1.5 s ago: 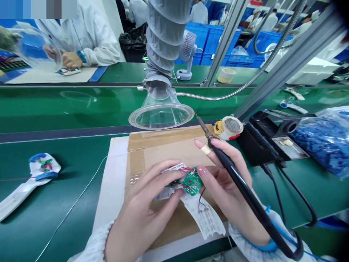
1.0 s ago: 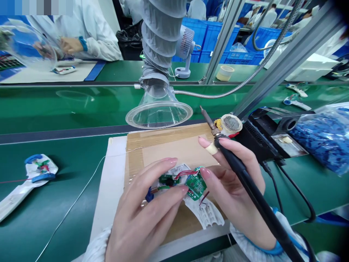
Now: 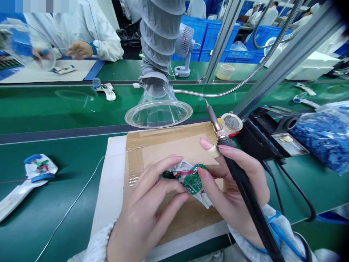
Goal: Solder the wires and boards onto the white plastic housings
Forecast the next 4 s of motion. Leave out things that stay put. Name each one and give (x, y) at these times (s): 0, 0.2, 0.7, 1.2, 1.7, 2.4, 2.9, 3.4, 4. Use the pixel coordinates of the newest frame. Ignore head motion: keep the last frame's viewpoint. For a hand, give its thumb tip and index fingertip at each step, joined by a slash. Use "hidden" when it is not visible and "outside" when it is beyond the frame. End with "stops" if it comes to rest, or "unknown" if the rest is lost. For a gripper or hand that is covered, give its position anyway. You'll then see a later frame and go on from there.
black soldering iron: (237, 173) (241, 174) (241, 171) (242, 169) (238, 170) (219, 170) (220, 194) (204, 199) (202, 204)
white plastic housing with circuit board: (185, 180) (187, 181) (189, 176) (188, 175) (189, 175) (168, 187) (156, 179) (150, 174) (148, 174)
left hand: (177, 188)/(183, 194) (178, 190)/(187, 200) (177, 189)/(189, 199) (178, 191)/(189, 200) (175, 191)/(186, 200) (161, 182)/(164, 189) (159, 173)/(161, 167) (157, 174)/(158, 169) (158, 174)/(157, 169)
right hand: (201, 174)/(221, 149) (202, 175)/(228, 153) (201, 174)/(227, 149) (202, 172)/(230, 148) (199, 176)/(224, 150) (190, 174)/(197, 149) (207, 189)/(200, 183) (192, 192)/(182, 191) (189, 196)/(177, 194)

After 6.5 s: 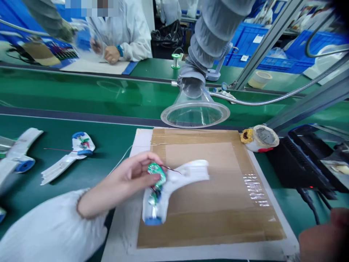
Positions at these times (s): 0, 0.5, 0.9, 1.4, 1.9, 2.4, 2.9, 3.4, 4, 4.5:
black soldering iron: hidden hidden hidden (247, 206) (258, 197) (286, 208) (296, 211) (272, 203) (236, 187) (239, 184)
white plastic housing with circuit board: (166, 183) (84, 86) stops
white plastic housing with circuit board: (74, 155) (74, 155) (119, 164) (196, 190) (198, 192) (204, 204) (207, 210) (198, 201) (187, 186) (188, 185)
thin silver solder wire: (130, 148) (130, 148) (130, 148) (130, 148) (130, 148) (130, 148) (130, 148) (130, 148) (135, 149) (147, 157)
left hand: (164, 170)/(162, 163) (68, 169)/(52, 163) (120, 177)/(129, 166) (189, 187)/(195, 177) (193, 163)/(186, 169) (198, 167)/(189, 173) (201, 167)/(192, 176) (195, 168)/(188, 176) (153, 148)/(155, 150) (173, 157)/(178, 159)

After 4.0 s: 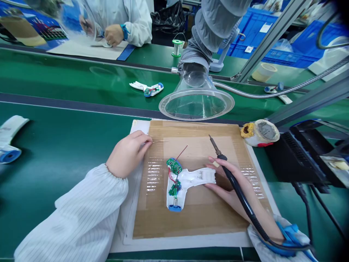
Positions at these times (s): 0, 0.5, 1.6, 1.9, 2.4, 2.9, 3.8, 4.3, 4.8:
black soldering iron: (233, 182) (237, 179) (263, 207) (264, 210) (265, 210) (264, 208) (227, 190) (267, 204) (270, 205)
thin silver solder wire: (131, 142) (143, 150) (150, 157) (150, 157) (151, 157) (150, 157) (128, 147) stops
left hand: (150, 141)/(152, 144) (171, 151)/(175, 153) (186, 166)/(189, 169) (186, 167)/(189, 170) (187, 164)/(191, 166) (188, 165)/(192, 168) (192, 166)/(198, 168) (189, 169)/(191, 176) (181, 151)/(184, 152)
right hand: (208, 183)/(213, 161) (214, 176)/(219, 159) (235, 191)/(226, 189) (234, 192)/(224, 190) (237, 192)/(227, 189) (234, 188)/(224, 186) (211, 178)/(207, 164) (244, 191)/(231, 185) (252, 195)/(237, 186)

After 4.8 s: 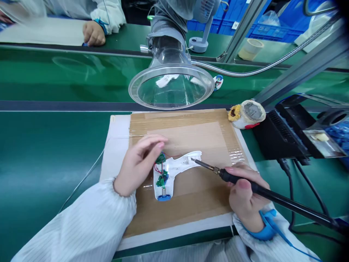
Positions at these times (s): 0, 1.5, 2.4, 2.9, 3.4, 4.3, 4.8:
black soldering iron: (254, 188) (216, 178) (248, 187) (245, 194) (252, 183) (225, 180) (246, 187)
left hand: (164, 145)/(168, 145) (175, 161)/(182, 162) (177, 162)/(180, 168) stops
right hand: (236, 181)/(223, 173) (198, 168)/(192, 156) (224, 176)/(215, 176) (223, 181)/(211, 180) (229, 174)/(219, 164) (207, 170)/(203, 158) (220, 174)/(212, 173)

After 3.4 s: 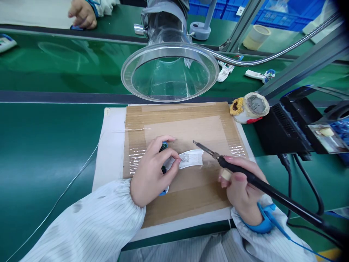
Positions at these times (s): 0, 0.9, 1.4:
black soldering iron: (254, 180) (225, 176) (247, 183)
right hand: (229, 170)/(219, 159) (206, 165)/(203, 153) (220, 170)/(211, 169)

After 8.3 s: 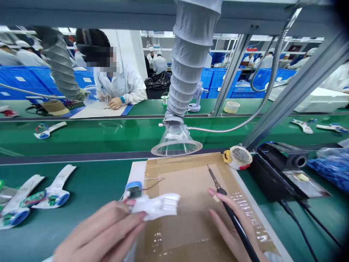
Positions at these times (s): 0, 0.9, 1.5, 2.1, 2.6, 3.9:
black soldering iron: (230, 213) (228, 222) (231, 219) (252, 212) (248, 208) (249, 212)
white plastic housing with circuit board: (148, 205) (182, 202) (181, 209) (184, 212) (184, 215) (183, 220)
thin silver solder wire: hidden (139, 184) (133, 205) hidden hidden hidden
left hand: (133, 220)/(145, 218) (162, 180)/(165, 180) (174, 193)/(176, 181) (171, 188)/(171, 194) (170, 192)/(169, 191) (170, 189)/(172, 199)
right hand: (214, 210)/(214, 195) (210, 213)/(205, 195) (209, 218)/(209, 198) (225, 221)/(238, 195) (225, 223)/(235, 197) (224, 227)/(235, 199)

